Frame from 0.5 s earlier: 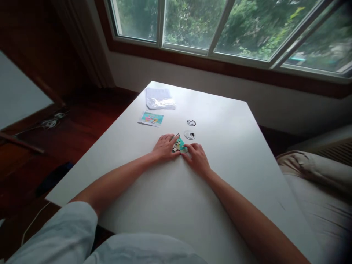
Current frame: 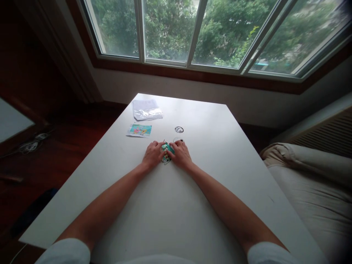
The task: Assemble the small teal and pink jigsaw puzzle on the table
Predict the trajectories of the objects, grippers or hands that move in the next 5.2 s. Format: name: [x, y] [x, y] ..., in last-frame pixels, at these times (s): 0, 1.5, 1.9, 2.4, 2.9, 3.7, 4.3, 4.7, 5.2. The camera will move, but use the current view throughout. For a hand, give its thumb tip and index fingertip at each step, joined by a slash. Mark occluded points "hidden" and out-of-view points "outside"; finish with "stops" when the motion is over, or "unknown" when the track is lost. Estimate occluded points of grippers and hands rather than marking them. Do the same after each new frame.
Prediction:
teal and pink jigsaw puzzle pieces: [167, 151] [165, 156] [163, 157] [164, 159] [166, 158] [168, 158] [169, 160] stops
left hand: [164, 152]/[166, 143] [162, 152]/[166, 145] [163, 150]/[160, 149] [165, 150]/[164, 149] [166, 152]/[168, 148] [166, 149]/[171, 148] [170, 153]/[170, 152] stops
right hand: [167, 151]/[169, 145] [166, 159]/[173, 152] [166, 162]/[169, 150] [169, 158]/[170, 153] [175, 153]/[174, 152] [175, 150]/[171, 148] stops

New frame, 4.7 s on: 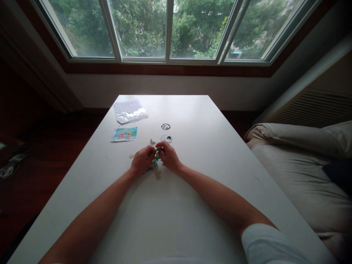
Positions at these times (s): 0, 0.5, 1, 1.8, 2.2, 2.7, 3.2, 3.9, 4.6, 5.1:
left hand: [155, 153]/[155, 152] [155, 154]/[157, 153] [154, 152]/[156, 151] [155, 152]/[156, 153] [153, 150]/[154, 150] [153, 154]/[151, 154] [148, 157]/[149, 157] [151, 149]/[152, 149] [152, 149]/[152, 152] [155, 151]/[155, 151]
right hand: [162, 152]/[156, 148] [163, 150]/[158, 148] [161, 147]/[156, 146] [157, 153]/[156, 155] [157, 153]/[156, 156] [162, 151]/[159, 149] [159, 161]/[155, 157] [156, 153]/[157, 149] [159, 152]/[158, 151] [160, 151]/[159, 151]

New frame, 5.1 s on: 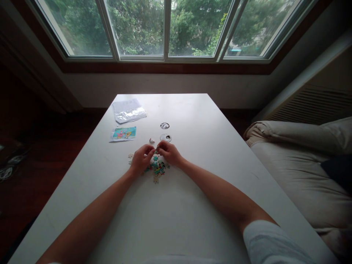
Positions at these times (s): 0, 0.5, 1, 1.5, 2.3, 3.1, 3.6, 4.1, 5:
teal and pink jigsaw puzzle pieces: [157, 164] [157, 164] [156, 164] [155, 163] [149, 158] stops
left hand: [154, 150]/[154, 150] [153, 151]/[154, 150] [152, 150]/[153, 150] [150, 149]/[150, 151] [162, 175]/[170, 163] [155, 152]/[155, 154] [150, 149]/[151, 150] [151, 151]/[154, 147] [150, 152]/[153, 150]
right hand: [158, 150]/[158, 150] [161, 150]/[158, 148] [157, 152]/[157, 153] [156, 154]/[157, 155] [165, 145]/[163, 146] [164, 146]/[163, 147] [156, 154]/[157, 153] [158, 153]/[158, 152] [159, 153]/[155, 149]

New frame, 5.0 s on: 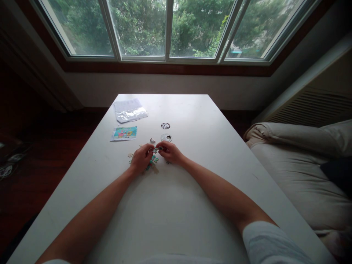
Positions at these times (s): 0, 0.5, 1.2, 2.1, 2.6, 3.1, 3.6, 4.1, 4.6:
right hand: [160, 152]/[157, 149] [159, 151]/[159, 152] [160, 148]/[161, 150] [158, 151]/[157, 152] [159, 162]/[159, 158] [157, 150]/[157, 152] [159, 150]/[157, 149] [158, 149]/[157, 148] [170, 164]/[171, 157]

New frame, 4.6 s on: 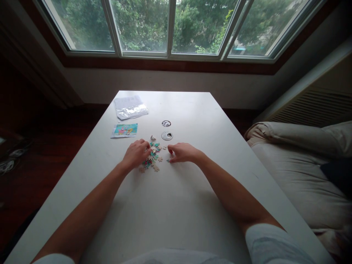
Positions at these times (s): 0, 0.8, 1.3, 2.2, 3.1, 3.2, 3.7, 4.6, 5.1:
teal and pink jigsaw puzzle pieces: [152, 157] [152, 156] [150, 157] [150, 157] [150, 157] [150, 157] [150, 157] [145, 155] [143, 156]
left hand: [152, 149]/[150, 149] [148, 149]/[150, 147] [148, 147]/[149, 147] [148, 145]/[148, 141] [146, 145]/[147, 146] [146, 145]/[147, 146] [148, 145]/[149, 146] [138, 138]/[142, 142] [136, 137]/[140, 139]
right hand: [171, 162]/[172, 155] [157, 153]/[157, 148] [158, 143]/[158, 139] [150, 143]/[151, 141] [152, 142]/[153, 143] [152, 142]/[152, 144] [154, 142]/[153, 143] [156, 167]/[157, 167] [155, 154]/[153, 153]

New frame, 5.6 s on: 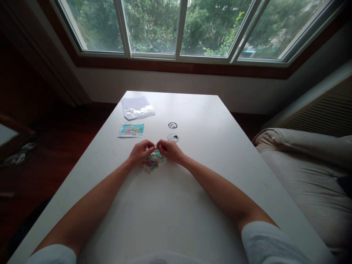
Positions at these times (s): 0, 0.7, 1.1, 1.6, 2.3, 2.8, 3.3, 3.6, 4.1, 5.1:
teal and pink jigsaw puzzle pieces: [153, 158] [153, 158] [151, 158] [149, 158] [152, 159] [152, 159] [153, 158] [155, 158] [158, 157] [158, 151]
left hand: [155, 148]/[155, 148] [154, 147]/[153, 148] [150, 144]/[148, 148] [145, 156]/[146, 152] [147, 154]/[149, 153] [153, 151]/[152, 150] [153, 151]/[153, 151] [153, 153]/[153, 152] [158, 172]/[165, 151] [155, 146]/[156, 145]
right hand: [161, 150]/[158, 149] [159, 150]/[155, 144] [158, 150]/[155, 148] [152, 163]/[154, 157] [158, 148]/[157, 149] [155, 151]/[156, 152] [157, 148]/[157, 149] [160, 144]/[159, 146] [170, 136]/[168, 138] [164, 146]/[162, 145]

